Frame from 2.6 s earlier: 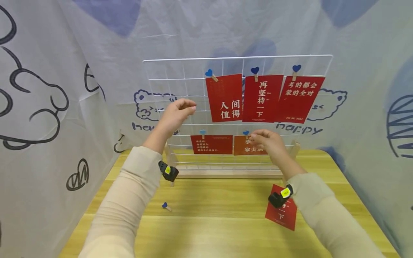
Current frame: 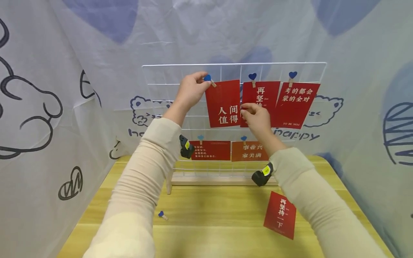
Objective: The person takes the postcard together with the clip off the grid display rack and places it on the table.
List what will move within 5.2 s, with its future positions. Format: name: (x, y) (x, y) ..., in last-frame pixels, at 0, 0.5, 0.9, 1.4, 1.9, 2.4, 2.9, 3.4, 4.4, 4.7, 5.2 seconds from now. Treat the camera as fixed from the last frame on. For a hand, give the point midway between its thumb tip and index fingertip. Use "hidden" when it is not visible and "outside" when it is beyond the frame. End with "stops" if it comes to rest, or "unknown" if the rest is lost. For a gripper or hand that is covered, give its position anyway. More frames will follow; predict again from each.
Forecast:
red postcard reading 人间值得: (223, 104) (223, 104) (223, 104) (223, 104) (222, 106) (221, 107) (221, 108) (220, 114) (222, 127) (224, 136) (225, 146)
light blue heart clip: (210, 80) (210, 80) (210, 80) (210, 80) (210, 82) (210, 82) (211, 80) (208, 80) (199, 101) (197, 110) (191, 127)
left hand: (208, 80) (208, 80) (208, 80) (207, 80) (207, 80) (207, 80) (207, 78) (204, 79) (195, 99) (193, 108) (188, 125)
right hand: (239, 109) (238, 113) (241, 122) (236, 122) (232, 124) (232, 125) (232, 126) (232, 131) (235, 143) (236, 150) (236, 162)

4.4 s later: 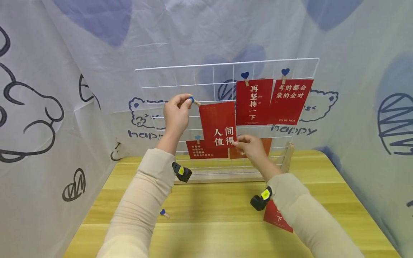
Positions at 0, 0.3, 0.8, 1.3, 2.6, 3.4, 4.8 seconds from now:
red postcard reading 人间值得: (218, 125) (220, 134) (222, 144) (227, 154) (240, 181) (242, 189) (247, 203)
light blue heart clip: (194, 101) (192, 110) (187, 127) (184, 144) (164, 188) (163, 211) (154, 223)
left hand: (191, 99) (189, 108) (185, 125) (182, 142) (163, 185) (162, 202) (153, 217)
right hand: (231, 141) (232, 148) (233, 159) (238, 169) (247, 194) (250, 201) (256, 213)

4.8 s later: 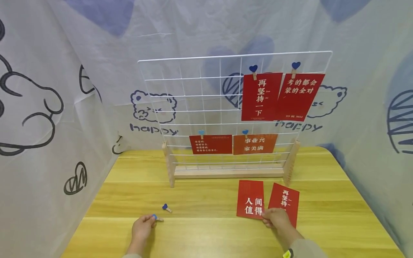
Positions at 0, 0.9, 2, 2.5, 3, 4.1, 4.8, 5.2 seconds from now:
left hand: (156, 212) (158, 213) (155, 201) (166, 189) (180, 170) (205, 139) (221, 116) (224, 105)
right hand: (258, 210) (261, 213) (262, 212) (259, 200) (262, 180) (264, 149) (270, 133) (273, 124)

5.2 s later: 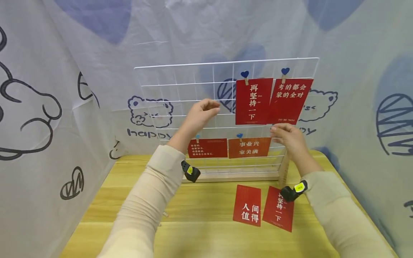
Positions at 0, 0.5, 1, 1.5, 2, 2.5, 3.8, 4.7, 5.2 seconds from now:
red postcard reading 再坚持一下: (254, 101) (254, 101) (254, 101) (254, 101) (254, 101) (253, 102) (253, 104) (251, 120) (245, 131)
dark blue heart clip: (245, 77) (245, 77) (245, 77) (245, 77) (246, 77) (246, 77) (246, 79) (241, 85) (234, 99)
left hand: (218, 109) (229, 95) (235, 79) (241, 75) (243, 77) (243, 76) (242, 76) (236, 82) (229, 95)
right hand: (266, 127) (268, 122) (269, 121) (266, 120) (262, 122) (261, 121) (259, 123) (258, 138) (254, 147)

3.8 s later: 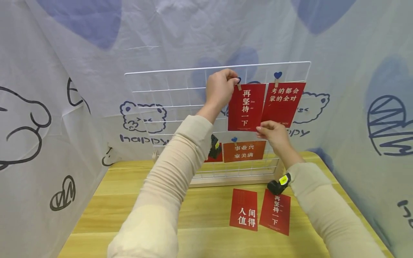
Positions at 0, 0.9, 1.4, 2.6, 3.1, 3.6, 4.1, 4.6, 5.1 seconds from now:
red postcard reading 再坚持一下: (247, 108) (244, 124) (239, 136) (230, 153) (224, 164) (219, 176) (217, 187) (215, 197) (215, 200)
dark blue heart clip: (239, 83) (234, 89) (227, 103) (206, 142) (197, 159) (191, 176) (185, 189) (169, 205) (157, 219)
left hand: (235, 80) (228, 86) (221, 99) (201, 138) (194, 155) (188, 171) (183, 184) (169, 199) (156, 212)
right hand: (253, 127) (252, 141) (248, 151) (240, 168) (234, 178) (230, 189) (228, 199) (225, 207) (224, 209)

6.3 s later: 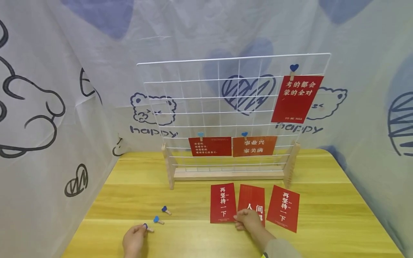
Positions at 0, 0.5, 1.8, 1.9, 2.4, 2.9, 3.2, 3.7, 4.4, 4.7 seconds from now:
left hand: (147, 220) (148, 221) (148, 221) (148, 219) (154, 206) (171, 191) (178, 184) (192, 172) (213, 150) (221, 143)
right hand: (232, 211) (233, 212) (236, 212) (236, 212) (238, 203) (247, 190) (251, 186) (259, 181) (273, 166) (278, 159)

